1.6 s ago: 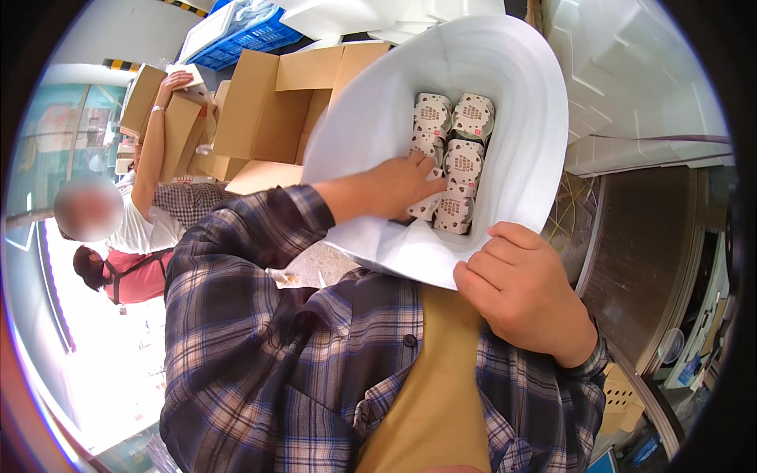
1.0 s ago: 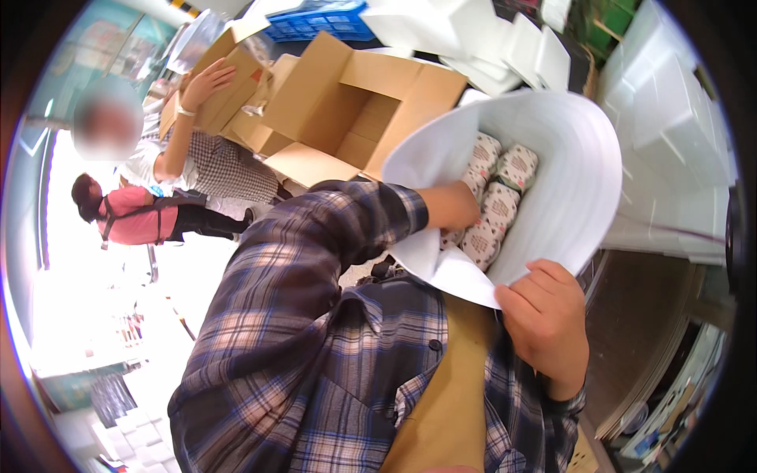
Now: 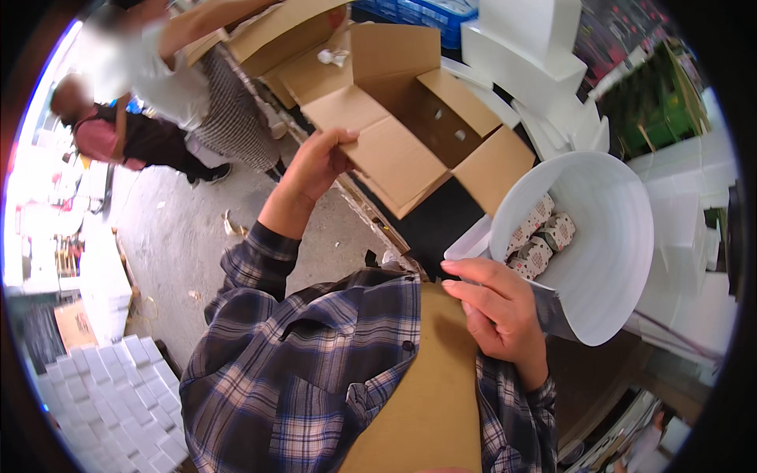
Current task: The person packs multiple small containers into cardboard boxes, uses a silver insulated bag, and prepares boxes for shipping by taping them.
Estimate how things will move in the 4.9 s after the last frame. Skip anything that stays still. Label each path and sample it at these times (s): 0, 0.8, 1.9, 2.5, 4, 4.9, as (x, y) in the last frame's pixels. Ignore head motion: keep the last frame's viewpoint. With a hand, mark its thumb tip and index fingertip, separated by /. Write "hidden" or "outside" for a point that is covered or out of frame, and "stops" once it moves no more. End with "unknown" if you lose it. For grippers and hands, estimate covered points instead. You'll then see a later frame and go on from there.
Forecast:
brown cardboard box with vent holes: (414, 124) (420, 128) (425, 128) (393, 136) (257, 233) (321, 341)
strip of packing tape: hidden hidden (368, 168) (262, 211) hidden hidden
left hand: (347, 129)/(362, 134) (341, 123)/(334, 114) (367, 172)/(364, 168) (195, 235)/(198, 228) (182, 304)/(186, 285) (260, 315)/(265, 311)
right hand: (472, 308)/(455, 289) (387, 201)/(382, 177) (381, 161)/(388, 161) (424, 103)/(429, 104) (165, 175)/(189, 181) (372, 351)/(380, 347)

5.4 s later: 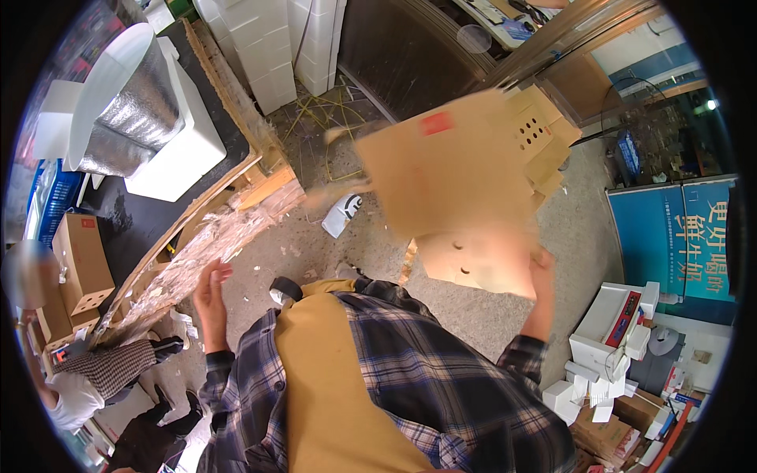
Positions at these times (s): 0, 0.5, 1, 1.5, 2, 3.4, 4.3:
brown cardboard box with vent holes: (455, 189) (499, 123) stops
brown cardboard box with vent holes: (83, 263) (83, 263) (83, 263) (85, 261) (76, 253) (76, 240) (92, 227)
strip of packing tape: hidden hidden (64, 268) (64, 268) (88, 274) (85, 259) (97, 251)
left hand: (215, 271)/(220, 260) (223, 295)/(220, 288) (151, 318)/(147, 315) (96, 298)/(96, 292) (62, 261)/(68, 256) (46, 250)/(38, 245) (111, 252)/(92, 252)
right hand: (521, 254)/(523, 246) (546, 204)/(544, 205) (299, 230)/(300, 230) (237, 213)/(241, 212) (77, 247)/(62, 233) (70, 208)/(61, 193) (92, 244)/(104, 242)

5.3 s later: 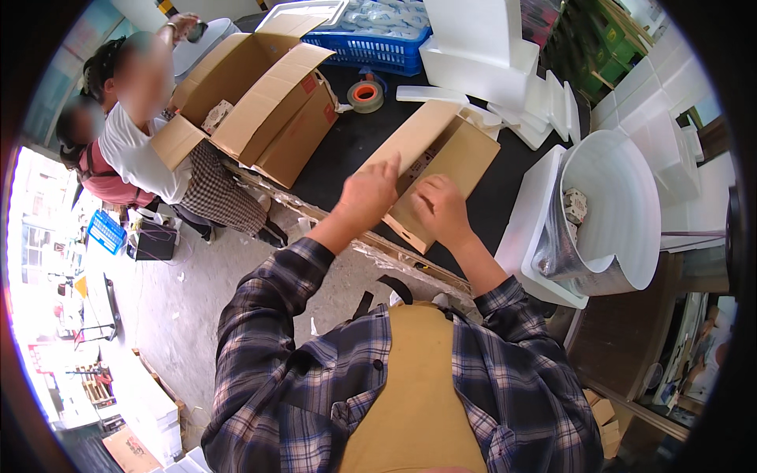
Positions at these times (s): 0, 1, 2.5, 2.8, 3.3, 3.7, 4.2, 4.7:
brown cardboard box with vent holes: (428, 171) (435, 172) (499, 185) stops
yogurt cup pack in spotted sleeve: hidden (415, 170) (590, 182) (567, 180) stops
yogurt cup pack in spotted sleeve: hidden (424, 156) hidden hidden (399, 170) (400, 166) (608, 195) (595, 197)
left hand: (386, 189)/(390, 159) (401, 163)/(394, 162) (604, 191)/(596, 156) (591, 134)/(577, 112) (403, 178)/(383, 158) (403, 166)/(383, 145) (622, 190)/(605, 160) (485, 103)/(473, 108)
right hand: (411, 195)/(422, 199) (487, 246)/(492, 217) (615, 301)/(620, 296) (615, 299)/(619, 288) (699, 368)/(703, 335) unknown

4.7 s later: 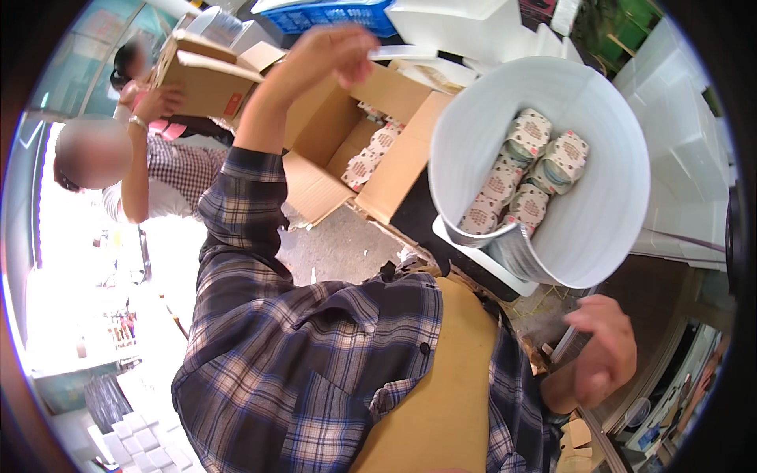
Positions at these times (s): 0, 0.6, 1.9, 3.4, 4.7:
brown cardboard box with vent holes: (355, 142) (355, 142) (355, 142) (377, 132) (360, 109)
silver insulated bag with white lining: (539, 174) (539, 174) (539, 174) (539, 174) (546, 195)
yogurt cup pack in spotted sleeve: (360, 171) (347, 129) (516, 177) stops
yogurt cup pack in spotted sleeve: (382, 143) (382, 143) (406, 138) (552, 202) (552, 202)
yogurt cup pack in spotted sleeve: (374, 114) (374, 114) (374, 114) (374, 114) (497, 221)
left hand: (372, 47)/(378, 55) (344, 130)/(342, 108) (410, 152)/(397, 126) (356, 106)/(358, 83) (526, 217)/(508, 183)
right hand: (589, 392)/(591, 329) (421, 452)/(388, 394) (580, 289)/(596, 280) (622, 293)/(642, 263) (506, 320)/(501, 300)

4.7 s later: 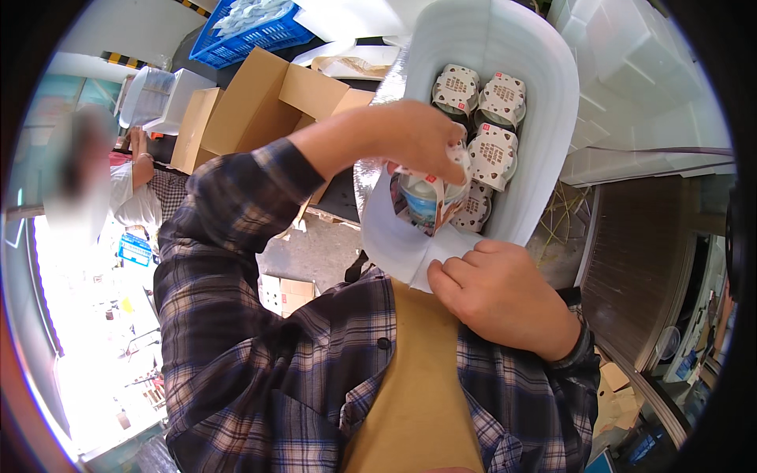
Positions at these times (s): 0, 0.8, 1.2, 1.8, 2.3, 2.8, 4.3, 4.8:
silver insulated bag with white lining: (473, 148) (482, 141) (473, 133) (463, 122) (466, 129) (463, 133) (456, 141) (438, 146)
yogurt cup pack in spotted sleeve: (326, 122) (326, 122) (326, 122) (294, 100) (250, 72) (480, 206) stops
left hand: (458, 178)/(436, 149) (453, 203)/(455, 174) (295, 119)/(286, 128) (356, 116)/(353, 105) (220, 72)/(243, 37) (494, 190)/(479, 144) (306, 167)/(305, 169) (398, 159)/(367, 167)
right hand: (462, 294)/(449, 274) (463, 267)/(451, 253) (478, 257)/(473, 230) (462, 263)/(473, 230) (516, 278)/(513, 254) (515, 279)/(513, 261) (593, 177)/(598, 144) (426, 202)/(420, 200)

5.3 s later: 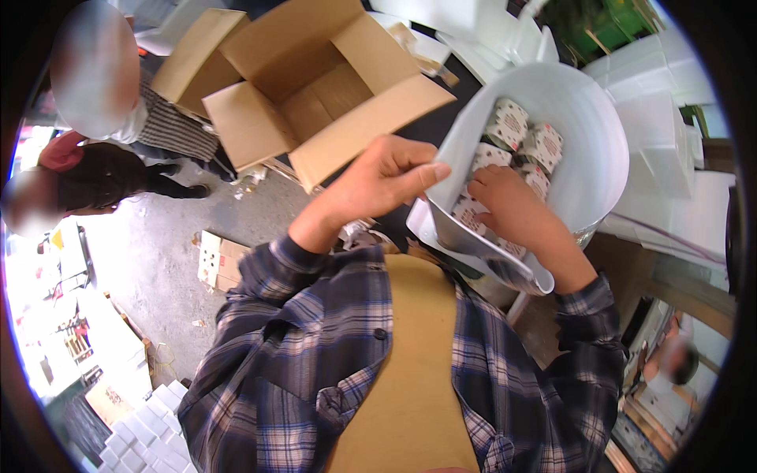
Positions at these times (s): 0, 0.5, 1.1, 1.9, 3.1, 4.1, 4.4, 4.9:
brown cardboard box with vent holes: (322, 92) (315, 88) (47, 111) (502, 155) (517, 163) (467, 334) (477, 383) (462, 402)
silver insulated bag with white lining: (529, 175) (526, 179) (253, 79) (256, 65) (256, 65) hidden hidden hidden
white foam box: (444, 242) (438, 212) (321, 145) (349, 114) (349, 114) hidden hidden hidden
yogurt cup pack in spotted sleeve: (506, 123) (506, 123) (282, 63) hidden hidden hidden hidden hidden
yogurt cup pack in spotted sleeve: (542, 147) (542, 147) (319, 58) hidden hidden hidden hidden hidden
yogurt cup pack in spotted sleeve: (491, 161) (491, 161) (269, 106) hidden hidden hidden hidden hidden
yogurt cup pack in spotted sleeve: (532, 181) (532, 181) (304, 100) hidden hidden hidden hidden hidden
yogurt cup pack in spotted sleeve: (471, 213) (471, 213) (258, 147) hidden hidden hidden hidden hidden
strip of packing tape: hidden hidden hidden hidden (476, 205) (348, 254) (358, 353) hidden
left hand: (448, 173)/(418, 190) (250, 134)/(255, 133) unknown
right hand: (484, 218)/(480, 197) (606, 223)/(599, 212) (347, 100)/(357, 95) (558, 268)/(574, 247) (477, 229)/(486, 225) (511, 429)/(509, 418) (446, 467)/(447, 463) (440, 419)/(440, 423)

